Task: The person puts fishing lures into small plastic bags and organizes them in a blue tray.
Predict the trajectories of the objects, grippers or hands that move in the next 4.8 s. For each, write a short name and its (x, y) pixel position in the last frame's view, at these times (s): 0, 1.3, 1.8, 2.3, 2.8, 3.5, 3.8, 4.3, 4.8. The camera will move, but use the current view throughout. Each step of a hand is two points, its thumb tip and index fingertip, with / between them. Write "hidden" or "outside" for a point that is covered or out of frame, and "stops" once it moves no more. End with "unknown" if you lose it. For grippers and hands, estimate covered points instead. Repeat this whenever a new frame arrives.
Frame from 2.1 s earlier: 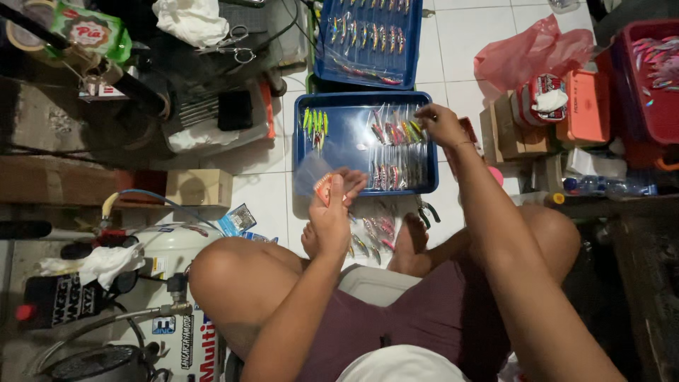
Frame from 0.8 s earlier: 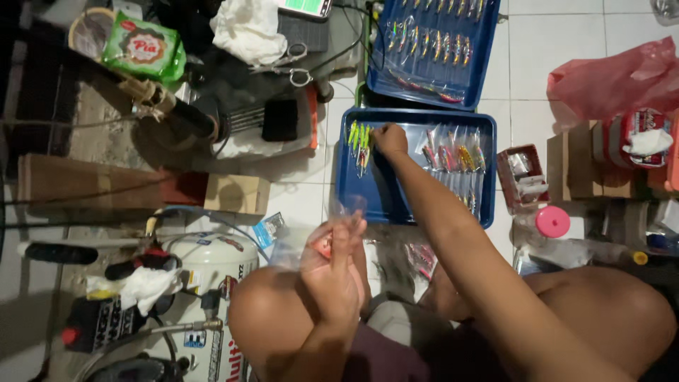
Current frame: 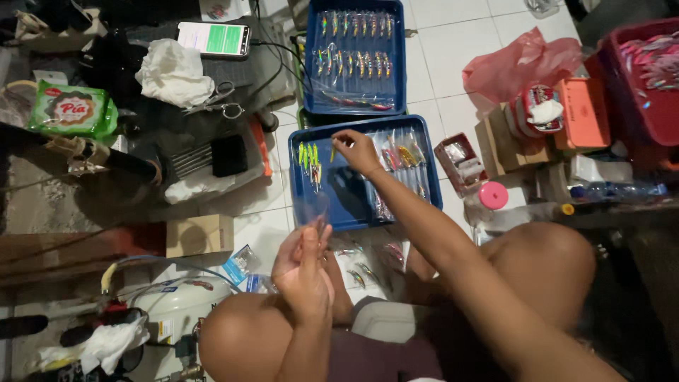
stack of small clear plastic bags: (311, 221) (358, 253) (359, 254) (358, 256) (343, 245) (336, 235) (336, 235) (339, 232) (333, 239)
neon green and orange lure: (333, 153) outside hidden outside outside (426, 353) (412, 323) (418, 327) (413, 341)
left hand: (309, 234)/(308, 230) (394, 247)/(383, 244) (399, 250)/(388, 244) (385, 250)/(378, 247) (369, 243)/(376, 239) (358, 234)/(362, 228) (358, 234)/(363, 229) (364, 235)/(365, 230) (364, 237)/(362, 231)
right hand: (334, 141)/(332, 137) (441, 251)/(441, 250) (439, 247)/(439, 246) (417, 250)/(409, 247) (411, 247)/(399, 229) (399, 245)/(386, 223) (404, 252)/(384, 232) (407, 257)/(380, 224) (397, 258)/(378, 245)

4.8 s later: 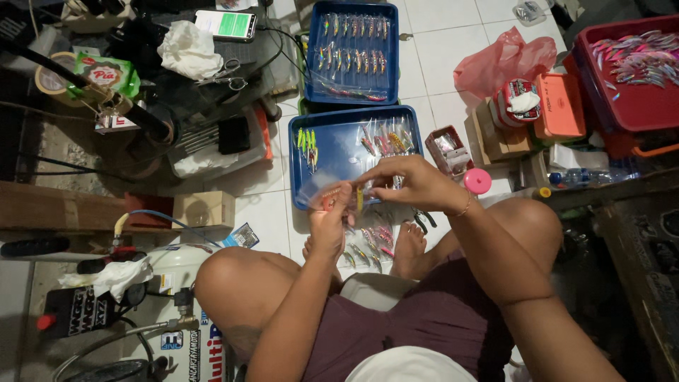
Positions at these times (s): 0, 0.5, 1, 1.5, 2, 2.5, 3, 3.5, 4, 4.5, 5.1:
stack of small clear plastic bags: (320, 188) (329, 186) (313, 179) (296, 178) (279, 180) (278, 178) (280, 178) (289, 180) (305, 181) (321, 179) (338, 172)
small orange paper label: (328, 199) (335, 201) (320, 192) (291, 190) (277, 190) hidden hidden hidden (329, 177) (343, 167) (569, 220)
neon green and orange lure: (360, 197) (361, 190) (390, 131) (394, 138) (398, 140) stops
neon green and orange lure: (314, 139) (314, 139) (314, 139) (314, 139) (314, 139) (314, 139) (330, 157) (334, 155) (337, 172) (340, 189) (340, 189)
left hand: (347, 186)/(347, 183) (367, 197)/(357, 182) (336, 177)/(339, 172) (296, 180)/(295, 171) (285, 177)/(280, 175) (279, 179)/(284, 178) (281, 180)/(281, 175) (291, 177)/(299, 172) (313, 170)/(314, 167) (327, 172)/(326, 170) (332, 178)/(338, 176)
right hand: (371, 193)/(355, 180) (376, 187)/(359, 180) (403, 128)/(393, 114) (397, 123)/(391, 118) (385, 128)/(383, 118) (319, 149)/(326, 152) (330, 150)/(335, 150) (332, 148)/(333, 144) (337, 172)/(337, 166) (348, 163)/(349, 161) (579, 228)/(579, 227)

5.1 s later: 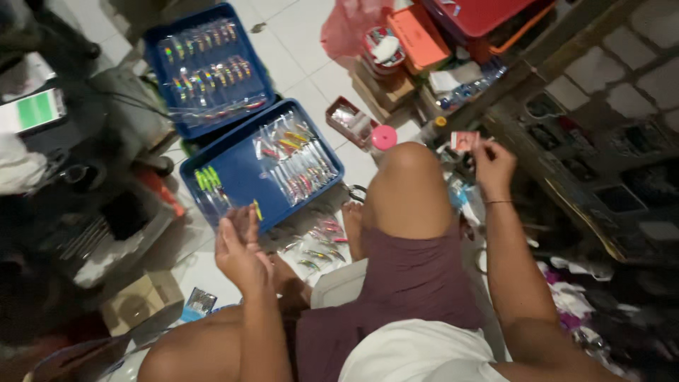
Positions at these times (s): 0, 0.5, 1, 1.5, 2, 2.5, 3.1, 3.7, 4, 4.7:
stack of small clear plastic bags: (228, 212) (242, 220) (228, 224) (194, 239) (190, 244) (218, 245) (241, 242) (233, 241) (230, 234) (245, 228)
neon green and orange lure: (257, 210) (257, 210) (257, 210) (257, 210) (243, 205) (204, 192) (230, 220) (228, 234) (231, 235) (251, 238)
left hand: (224, 222)/(231, 215) (229, 224)/(235, 221) (216, 226)/(219, 224) (194, 229)/(192, 230) (205, 225)/(202, 227) (237, 222)/(231, 221) (270, 221)/(261, 215) (247, 222)/(249, 217) (240, 222)/(246, 217) (276, 218)/(264, 212)
right hand: (473, 144)/(473, 143) (481, 172)/(477, 175) (467, 156)/(466, 155) (256, 197)/(264, 195) (251, 197)/(253, 194) (209, 171)/(204, 159) (248, 198)/(240, 191) (248, 207)/(239, 205) (257, 209)/(237, 199) (274, 209)/(249, 212)

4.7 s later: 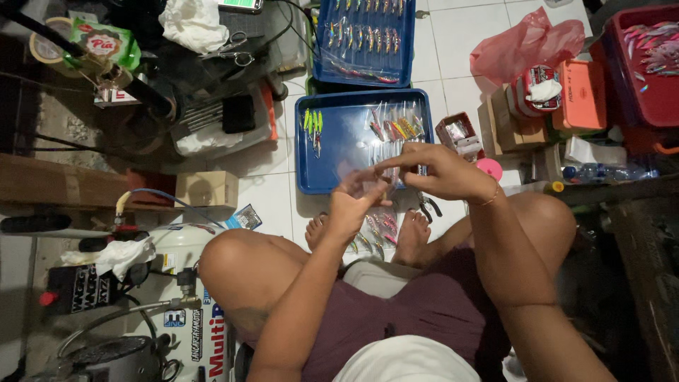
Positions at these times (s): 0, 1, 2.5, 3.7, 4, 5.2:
stack of small clear plastic bags: (355, 178) (281, 168) (303, 168) (361, 188) (359, 184) (351, 170)
neon green and orange lure: (380, 188) (412, 124) stops
red and silver lure: (318, 143) (318, 143) (339, 141) (415, 174) (402, 181) (389, 183)
left hand: (388, 185)/(378, 174) (264, 171)/(272, 158) (300, 163)/(305, 159) (378, 181)/(380, 174) (372, 175)/(376, 173) (362, 175)/(367, 174)
right hand: (402, 175)/(379, 165) (428, 114)/(425, 102) (338, 132)/(340, 125) (412, 159)/(407, 156) (399, 167)/(398, 160) (405, 181)/(380, 164)

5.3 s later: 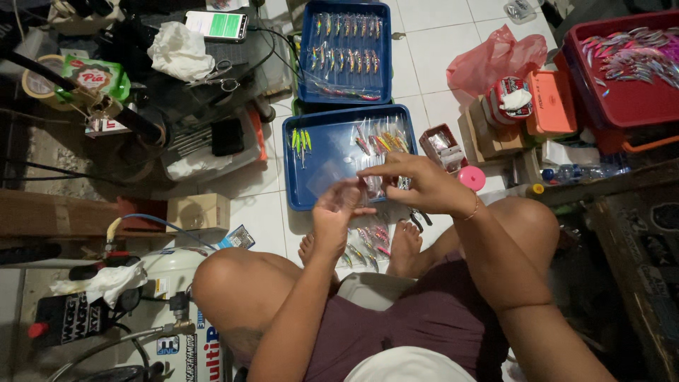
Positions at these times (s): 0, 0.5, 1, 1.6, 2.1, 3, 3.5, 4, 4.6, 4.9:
stack of small clear plastic bags: (339, 186) (341, 186) (337, 184) (320, 184) (284, 180) (279, 181) (279, 181) (289, 173) (310, 182) (338, 197)
red and silver lure: (366, 188) (365, 188) (371, 129) (395, 124) (389, 122) (378, 119) (378, 119) (378, 119) hidden hidden
dark silver lure: (302, 157) (302, 157) (302, 157) (302, 157) (302, 157) (304, 154) (322, 164) (328, 151) (344, 118) (382, 161)
left hand: (356, 191)/(355, 183) (368, 196)/(358, 181) (331, 184)/(343, 176) (325, 178)/(324, 174) (275, 184)/(280, 173) (273, 183)/(276, 176) (272, 185)/(277, 175) (284, 178)/(286, 170) (324, 175)/(317, 171) (358, 190)/(354, 183)
right hand: (387, 187)/(363, 172) (382, 188)/(365, 182) (396, 146)/(382, 123) (404, 129)/(395, 122) (385, 122)/(379, 116) (305, 153)/(315, 156) (326, 172)/(334, 175) (322, 165)/(327, 163) (352, 100)/(354, 91) (391, 149)/(396, 142)

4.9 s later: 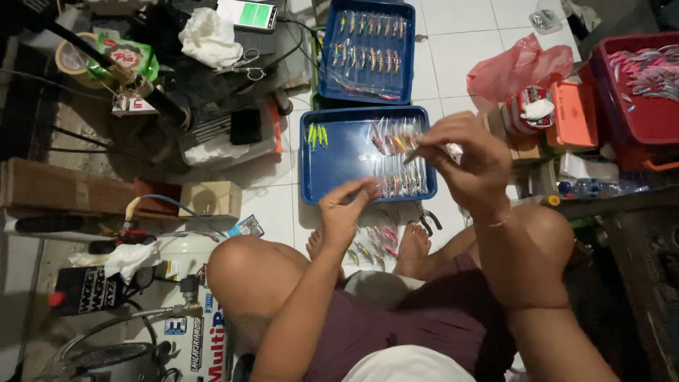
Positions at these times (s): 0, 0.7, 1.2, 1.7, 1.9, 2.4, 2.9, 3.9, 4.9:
stack of small clear plastic bags: (354, 192) (364, 192) (366, 188) (370, 188) (379, 186) hidden hidden hidden hidden
dark silver lure: (412, 156) (415, 170) (391, 178) (388, 189) (390, 186) (424, 134) (419, 141) stops
left hand: (375, 187)/(371, 179) (386, 188)/(387, 181) (368, 179)/(374, 176) (373, 184)/(374, 177) (384, 189)/(375, 173) (350, 177)/(350, 164) (279, 178)/(295, 190) outside (45, 92)/outside
right hand: (416, 147)/(422, 140) (408, 163)/(407, 162) (397, 177)/(389, 158) (407, 186)/(384, 170) (402, 174)/(380, 152) (431, 133)/(423, 127) (438, 142)/(431, 129) (475, 97)/(467, 100) (469, 104)/(461, 105)

